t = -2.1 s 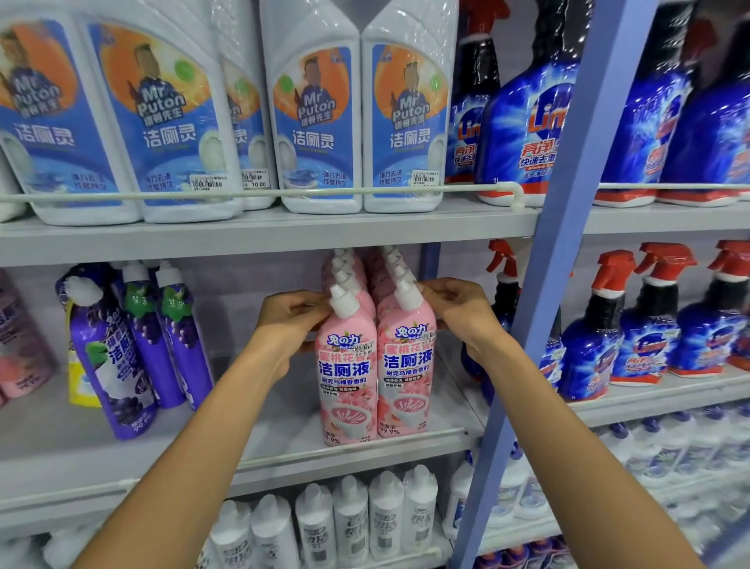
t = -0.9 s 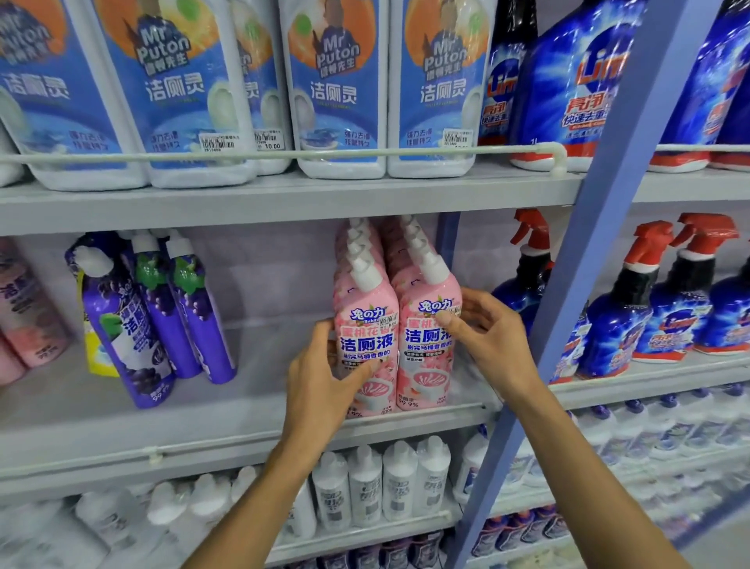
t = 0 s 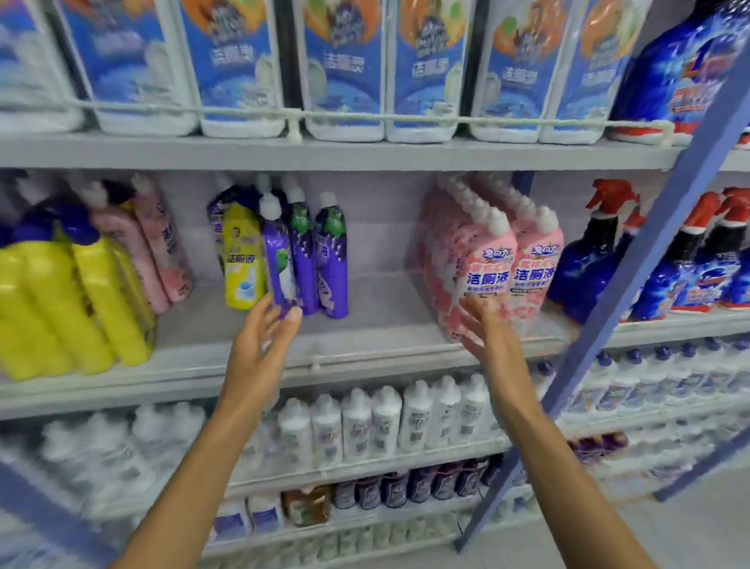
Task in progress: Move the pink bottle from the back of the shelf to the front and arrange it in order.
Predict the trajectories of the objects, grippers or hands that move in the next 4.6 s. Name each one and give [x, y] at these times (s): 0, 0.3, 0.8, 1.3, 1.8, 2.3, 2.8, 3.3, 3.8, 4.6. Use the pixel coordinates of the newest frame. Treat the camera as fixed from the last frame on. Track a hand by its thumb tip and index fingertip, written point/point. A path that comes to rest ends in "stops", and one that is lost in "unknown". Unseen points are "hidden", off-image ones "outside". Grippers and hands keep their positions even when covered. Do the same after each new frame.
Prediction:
pink toilet cleaner bottle: [162, 241] [162, 241] [162, 241] [164, 256] [219, 287] [243, 294] [241, 293] [236, 293] [238, 293] [250, 296]
pink toilet cleaner bottle: [129, 252] [129, 252] [129, 252] [129, 252] [129, 252] [129, 252] [129, 252] [129, 252] [129, 252] [113, 233]
yellow bottle with blue cap: [115, 293] [115, 293] [115, 293] [92, 269] [86, 264] [153, 252] [157, 217] stops
yellow bottle with blue cap: hidden hidden [62, 231] [62, 231] [62, 231] [62, 231] [62, 231] [113, 284] [142, 279] [212, 272]
left hand: [297, 310]/[276, 290] [144, 317]/[126, 300] [96, 251]/[74, 237] [123, 265]/[96, 247] [136, 276]/[94, 255] [192, 257]/[176, 237] [146, 213]/[131, 210] [115, 216]/[104, 209] [112, 219]/[92, 210] [116, 202]/[91, 205]
right hand: [484, 300]/[466, 292] [319, 283]/[299, 285] [169, 211]/[173, 219] [131, 204]/[146, 212] [185, 243]/[205, 248] [213, 272]/[224, 252] [213, 271]/[225, 240] [214, 271]/[228, 243] [215, 273]/[228, 245] [224, 273]/[237, 238]

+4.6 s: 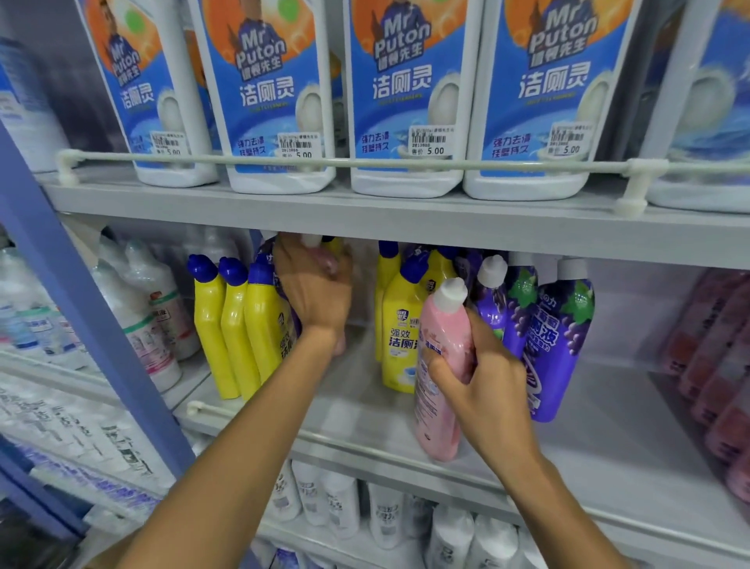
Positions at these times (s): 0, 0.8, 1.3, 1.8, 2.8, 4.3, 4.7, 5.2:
pink toilet cleaner bottle: [443, 370] [448, 369] [443, 368] [439, 368] outside [731, 379] [720, 376] [713, 378]
pink toilet cleaner bottle: [328, 282] [352, 307] [351, 316] [347, 336] [660, 355] [650, 338] [650, 325] [658, 320]
left hand: [337, 251]/[314, 250] [366, 307]/[317, 267] [374, 319]/[356, 312] [378, 354]/[359, 338] [680, 388]/[628, 357] [643, 353]/[614, 359] [645, 332]/[620, 332] [639, 330]/[627, 330]
right hand: [431, 351]/[452, 308] [432, 354]/[453, 310] [430, 356]/[455, 307] [424, 360]/[447, 344] [718, 409]/outside [680, 426]/[748, 405] [668, 422]/[730, 404] [658, 410]/[741, 399]

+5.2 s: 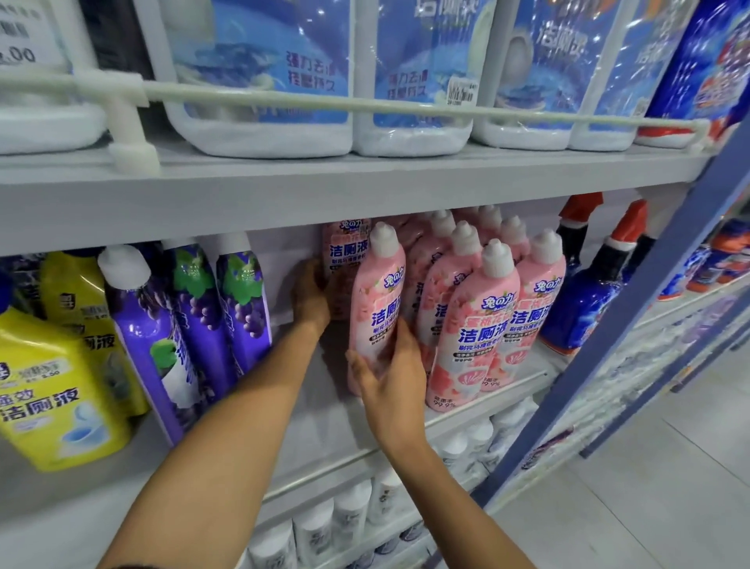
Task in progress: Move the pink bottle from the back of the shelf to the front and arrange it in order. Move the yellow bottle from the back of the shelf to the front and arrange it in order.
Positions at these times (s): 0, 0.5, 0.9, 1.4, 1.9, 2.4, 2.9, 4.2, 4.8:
pink toilet cleaner bottle: [376, 307] [377, 300] [365, 278] [355, 269] stops
pink toilet cleaner bottle: [346, 264] [347, 262] [330, 254] stops
left hand: [337, 277]/[330, 279] [338, 268]/[339, 281] [328, 272]/[305, 265] [329, 308]/[298, 287] [322, 339]/[293, 310] [96, 495]/[64, 445] outside outside outside
right hand: [351, 349]/[398, 314] [351, 342]/[399, 309] [340, 313]/[383, 299] [335, 296]/[373, 292] [376, 303]/[362, 307] [288, 460]/[292, 399] outside outside outside

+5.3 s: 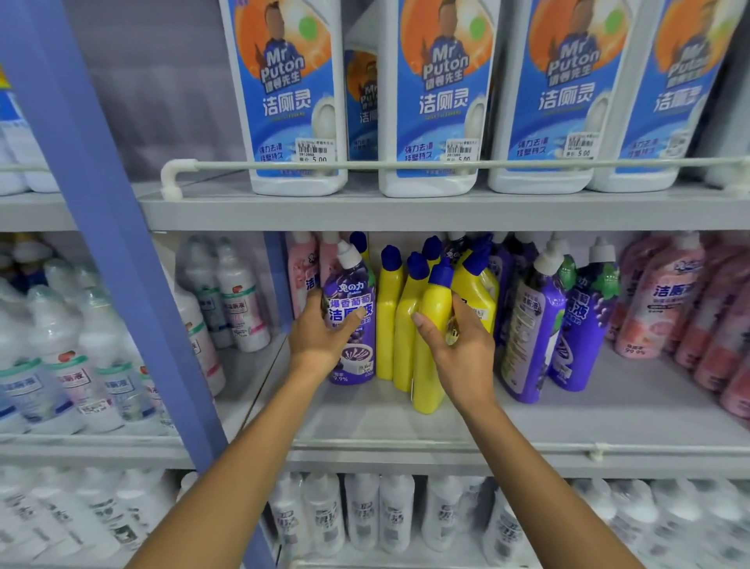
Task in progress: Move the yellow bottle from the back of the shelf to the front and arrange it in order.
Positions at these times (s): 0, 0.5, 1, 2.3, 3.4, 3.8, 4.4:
pink toilet cleaner bottle: [302, 272] [302, 272] [304, 275] [250, 337] [239, 318] [245, 324] [410, 344]
pink toilet cleaner bottle: [329, 258] [329, 258] [329, 258] [329, 258] [321, 287] [322, 327] [490, 353]
purple bottle with white cap: [349, 317] [381, 299] [375, 297] stops
left hand: [364, 311]/[336, 298] [397, 298]/[368, 293] [303, 266]/[276, 264] [278, 334]/[256, 327] [272, 335]/[242, 324] [278, 335]/[249, 326] [432, 366]/[418, 331]
right hand: [420, 314]/[446, 291] [419, 314]/[440, 295] [420, 315]/[438, 294] [422, 299]/[453, 268] [312, 283]/[337, 280] [299, 327]/[335, 302] [450, 356]/[462, 325]

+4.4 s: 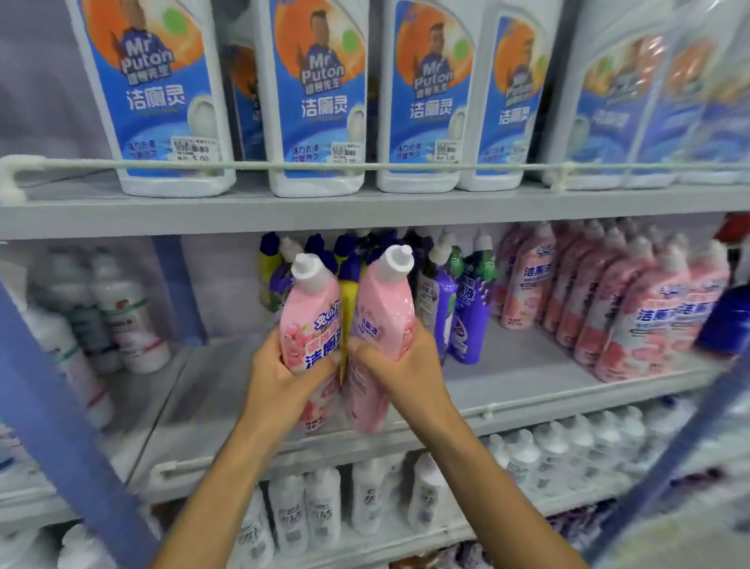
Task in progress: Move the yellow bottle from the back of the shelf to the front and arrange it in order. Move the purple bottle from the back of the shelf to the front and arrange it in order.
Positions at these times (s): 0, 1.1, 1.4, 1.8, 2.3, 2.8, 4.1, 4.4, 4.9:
pink toilet cleaner bottle: [312, 340] [522, 302] [524, 299] [531, 283] stops
pink toilet cleaner bottle: [380, 338] [569, 310] [581, 314] [573, 311] [570, 313] [552, 294] stops
left hand: [339, 359]/[323, 327] [547, 312]/[527, 292] [532, 320]/[518, 306] [534, 297]/[527, 285] [532, 300]/[526, 291] [530, 281]/[527, 300] [529, 291]/[502, 296] [466, 308]/[472, 305] [292, 326]/[290, 327]
right hand: [353, 347]/[363, 317] [560, 309]/[588, 280] [570, 322]/[609, 295] [566, 325]/[605, 304] [562, 337]/[587, 334] [543, 314]/[573, 317] [569, 299]/[564, 307] [609, 300]/[576, 304] [460, 318]/[437, 320]

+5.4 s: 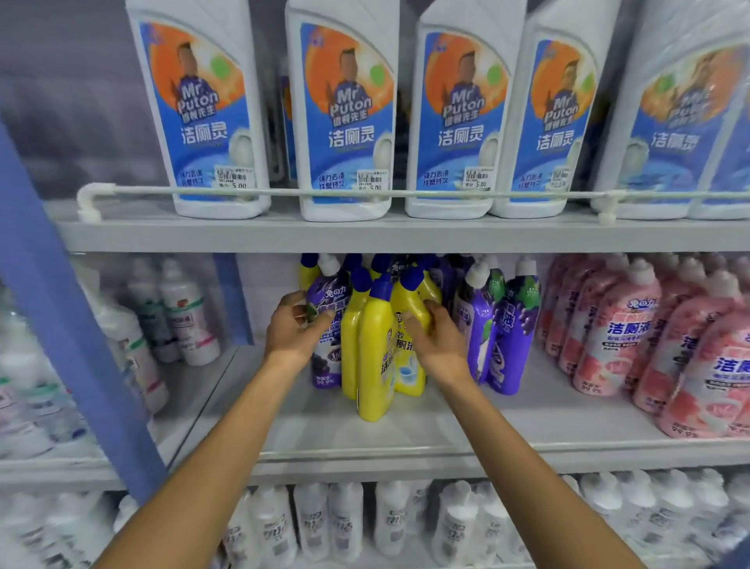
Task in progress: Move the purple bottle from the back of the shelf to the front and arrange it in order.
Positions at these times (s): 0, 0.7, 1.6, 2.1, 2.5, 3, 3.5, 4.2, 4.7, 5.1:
yellow bottle with blue cap: [409, 334] [410, 340] [409, 352] [418, 341] [304, 360] [286, 351] [294, 350] stops
purple bottle with white cap: [328, 323] [294, 352] [273, 372] [229, 377] [193, 376] [204, 383] [427, 362] [456, 335] [472, 333] [461, 333]
purple bottle with white cap: [514, 328] [514, 328] [514, 328] [514, 328] [514, 328] [514, 328] [514, 328] [518, 327] [528, 329] [531, 330]
left hand: [336, 314]/[311, 299] [301, 348]/[288, 332] [284, 372]/[273, 351] [242, 379]/[229, 355] [204, 378]/[189, 346] [219, 386]/[206, 349] [445, 366]/[432, 334] [480, 336]/[446, 324] [493, 336]/[459, 323] [484, 344]/[455, 328]
right hand: [406, 310]/[422, 301] [404, 327]/[420, 317] [393, 340]/[421, 350] [405, 346]/[422, 354] [288, 365]/[311, 358] [283, 347]/[291, 347] [550, 340]/[511, 335] [514, 314]/[509, 318] [526, 320]/[527, 324] [529, 322]/[533, 339]

